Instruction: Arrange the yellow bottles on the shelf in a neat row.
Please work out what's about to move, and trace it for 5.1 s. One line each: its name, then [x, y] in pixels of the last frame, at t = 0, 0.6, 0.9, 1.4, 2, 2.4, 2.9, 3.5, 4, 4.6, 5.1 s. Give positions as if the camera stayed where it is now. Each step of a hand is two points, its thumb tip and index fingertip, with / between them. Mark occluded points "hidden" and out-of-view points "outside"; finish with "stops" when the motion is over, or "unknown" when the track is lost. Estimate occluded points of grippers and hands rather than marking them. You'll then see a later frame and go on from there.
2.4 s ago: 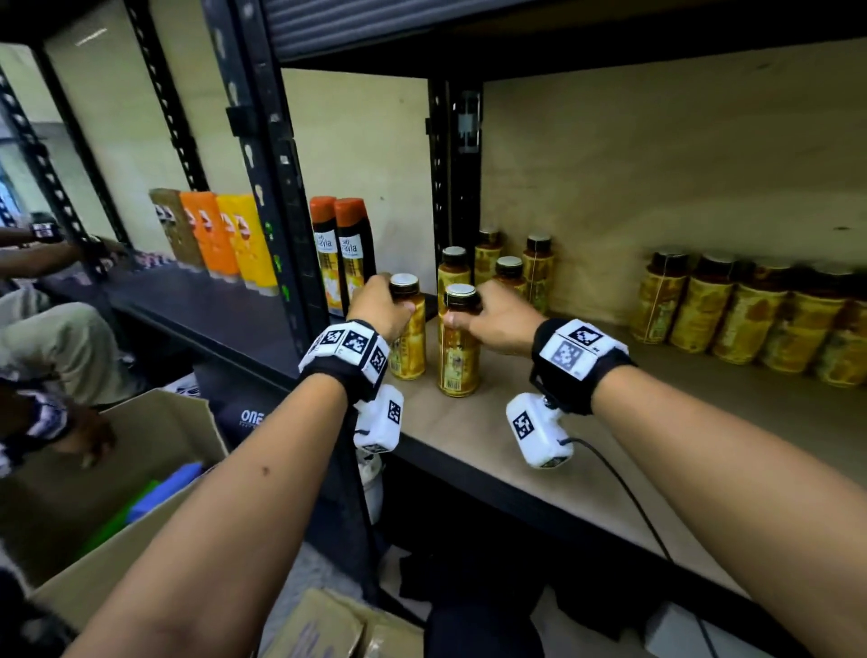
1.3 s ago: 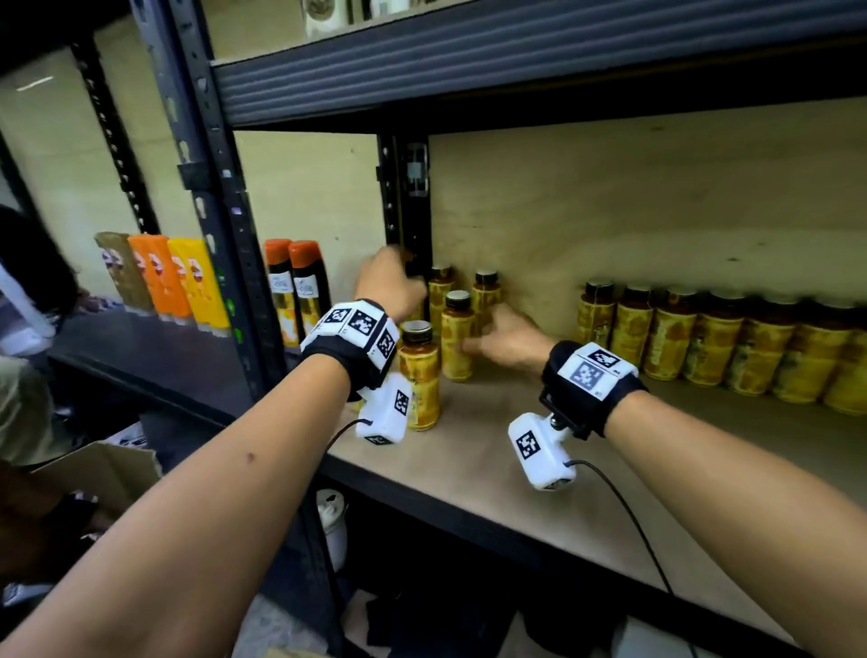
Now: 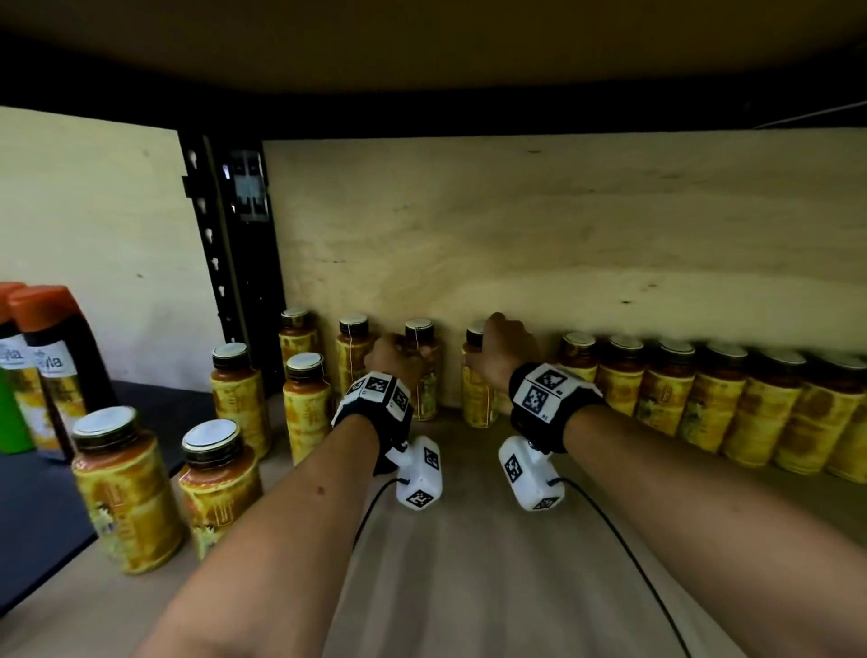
yellow bottle: [577, 361] [577, 361] [570, 387] [483, 436] [391, 430] [388, 433] [387, 424] stops
yellow bottle: [619, 377] [619, 377] [626, 414] [545, 458] [461, 449] [459, 449] [464, 440] [470, 429] stops
yellow bottle: [664, 389] [664, 389] [664, 389] [664, 389] [664, 389] [664, 389] [664, 389] [669, 400] [565, 537] [324, 544] [327, 540]
yellow bottle: [713, 399] [713, 399] [713, 399] [713, 399] [713, 399] [713, 399] [713, 399] [723, 418] [654, 572] [400, 559] [449, 571]
left hand: [425, 349]/[409, 344] [529, 316]/[509, 300] [599, 377]/[572, 354] [491, 422]/[481, 382] [400, 415]/[372, 387] [399, 420]/[372, 395] [562, 358]/[541, 310] [701, 392]/[657, 360] [602, 545]/[557, 454] [343, 529]/[313, 449] [352, 521]/[300, 449]
right hand: [465, 354]/[489, 332] [576, 376]/[603, 358] [601, 428]/[609, 391] [508, 418]/[528, 401] [436, 411]/[468, 400] [432, 410]/[469, 408] [606, 398]/[632, 388] [717, 404]/[713, 349] [621, 560]/[621, 490] [356, 539]/[397, 479] [404, 545]/[452, 499]

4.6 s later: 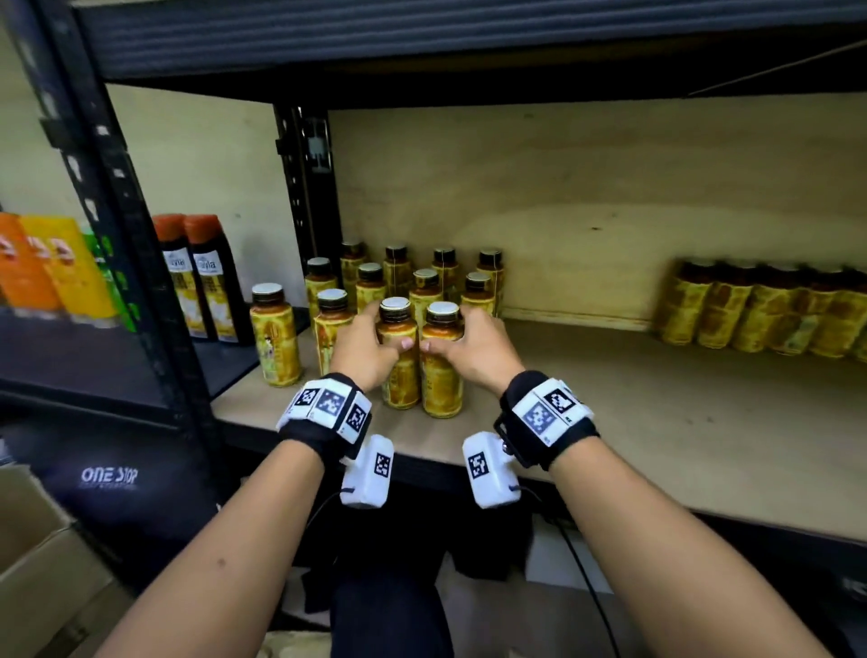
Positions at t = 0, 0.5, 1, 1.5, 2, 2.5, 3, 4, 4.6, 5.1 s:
yellow bottle: [442, 361] [469, 366] [462, 364] [461, 355] stops
yellow bottle: [684, 303] [684, 303] [684, 303] [684, 303] [684, 303] [673, 300] [554, 289] [557, 277] stops
yellow bottle: [722, 305] [722, 305] [722, 305] [722, 305] [722, 305] [710, 319] [598, 296] [620, 278] stops
yellow bottle: [761, 309] [761, 309] [761, 309] [761, 309] [761, 309] [761, 309] [761, 309] [761, 309] [732, 345] [567, 340]
yellow bottle: [801, 312] [801, 312] [801, 312] [801, 312] [801, 312] [801, 312] [801, 312] [795, 323] [794, 351] [615, 337]
left hand: [411, 341]/[389, 304] [416, 336]/[381, 305] [414, 344]/[389, 312] [591, 338]/[577, 293] [695, 301]/[677, 278] [680, 282]/[672, 277] [567, 271]/[545, 266] [754, 291]/[742, 277] [768, 324]/[742, 309] [598, 305]/[573, 294]
right hand: [419, 343]/[439, 321] [446, 345]/[471, 330] [439, 340]/[479, 329] [618, 353]/[641, 333] [754, 297]/[767, 299] [689, 294]/[710, 276] [585, 273]/[594, 271] [799, 293]/[798, 268] [787, 322]/[797, 315] [606, 305]/[614, 301]

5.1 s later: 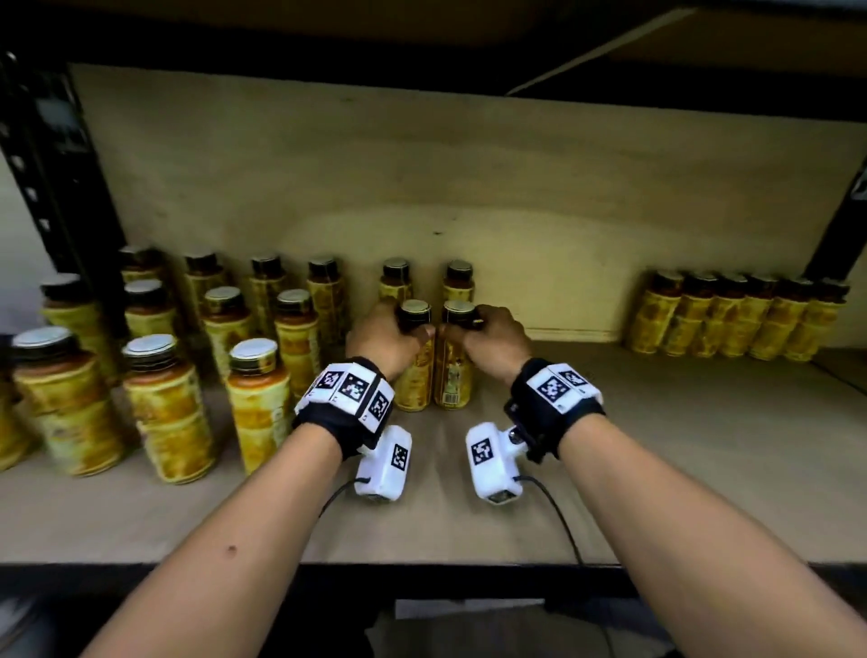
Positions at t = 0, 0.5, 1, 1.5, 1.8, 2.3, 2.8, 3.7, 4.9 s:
yellow bottle: [415, 357] [390, 352] [389, 351] [389, 352] [389, 351] [392, 337] stops
yellow bottle: [455, 355] [450, 355] [457, 357] [460, 354] [462, 355] hidden hidden [471, 333] [471, 333]
yellow bottle: [653, 313] [653, 313] [653, 313] [653, 313] [653, 313] [653, 313] [656, 310] [573, 392] [378, 423]
yellow bottle: [687, 315] [687, 315] [687, 315] [687, 315] [687, 315] [687, 315] [680, 325] [628, 402] [469, 426]
left hand: [432, 323]/[408, 310] [403, 320]/[380, 303] [399, 318]/[376, 308] [396, 319]/[375, 308] [400, 319]/[377, 308] [575, 278]/[557, 253] [659, 301]/[642, 285] [592, 387]/[571, 362] [396, 407]/[349, 361]
right hand: [438, 323]/[451, 316] [434, 321]/[452, 313] [442, 327]/[454, 319] [444, 322]/[465, 319] [444, 321]/[474, 322] [589, 295]/[606, 273] [682, 303]/[685, 282] [619, 401]/[634, 371] [440, 406]/[472, 382]

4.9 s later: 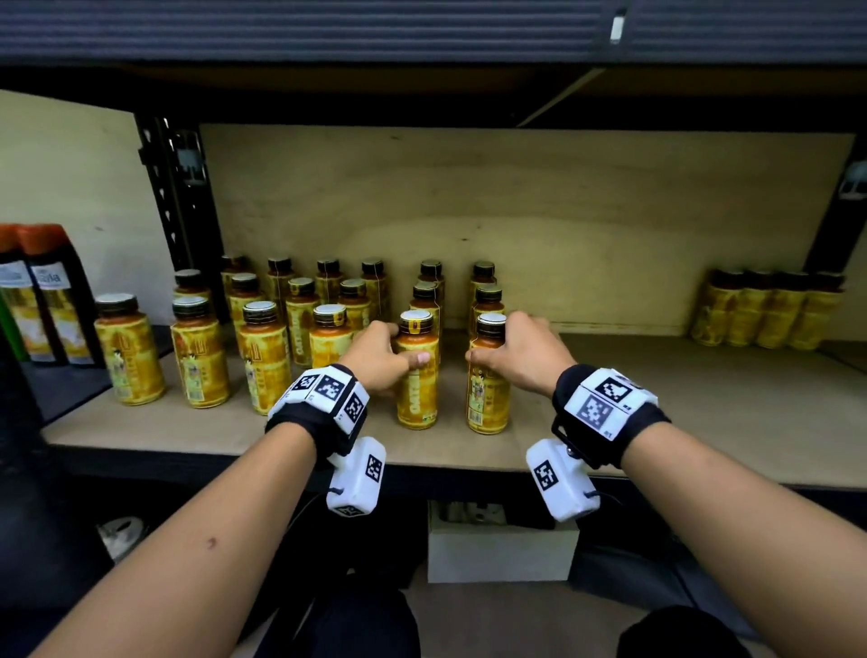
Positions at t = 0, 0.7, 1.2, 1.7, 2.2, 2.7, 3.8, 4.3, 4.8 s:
yellow bottle: [714, 308] [714, 308] [714, 308] [721, 304] [651, 314] [546, 300] hidden [550, 290] [550, 290]
yellow bottle: [746, 309] [746, 309] [746, 309] [746, 308] [686, 314] [589, 304] [602, 295] stops
yellow bottle: [779, 311] [779, 311] [779, 311] [779, 311] [779, 311] [779, 311] [764, 311] [681, 335] [561, 339]
yellow bottle: [814, 312] [814, 312] [814, 312] [814, 312] [814, 312] [814, 312] [806, 313] [722, 338] [612, 342]
left hand: [431, 354]/[396, 327] [473, 310]/[442, 275] [703, 318]/[688, 307] [735, 304]/[719, 297] [674, 305]/[656, 295] [562, 292]/[549, 286] [785, 302]/[772, 298] [713, 333]/[672, 320] [581, 334]/[552, 322]
right hand: [465, 352]/[491, 339] [537, 338]/[573, 299] [753, 332]/[765, 320] [748, 314]/[748, 304] [674, 313]/[683, 304] [581, 306]/[590, 300] [800, 311]/[804, 306] [713, 342]/[716, 328] [604, 342]/[610, 330]

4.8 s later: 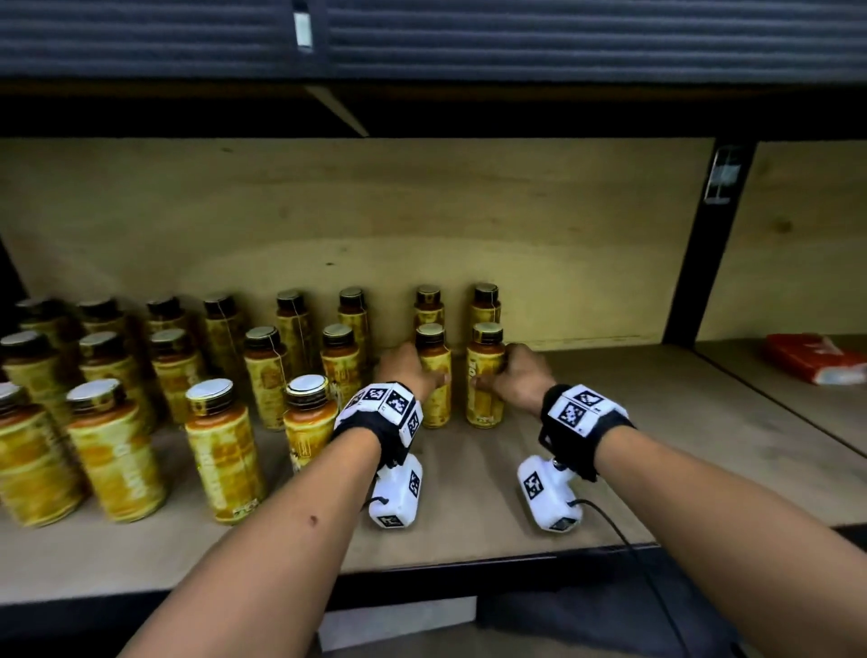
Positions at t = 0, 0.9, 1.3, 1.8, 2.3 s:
yellow bottle: [224, 452] [224, 452] [224, 452] [224, 452] [250, 435]
yellow bottle: [310, 423] [310, 423] [310, 423] [310, 423] [320, 441]
yellow bottle: [485, 376] [502, 369] stops
left hand: [449, 372]/[421, 357] [458, 367]/[425, 354] [459, 368]/[427, 359] [303, 475]/[303, 472] [258, 496]/[214, 459]
right hand: [472, 380]/[482, 363] [484, 373]/[503, 360] [484, 375]/[506, 361] [429, 459]/[443, 442] [291, 499]/[334, 458]

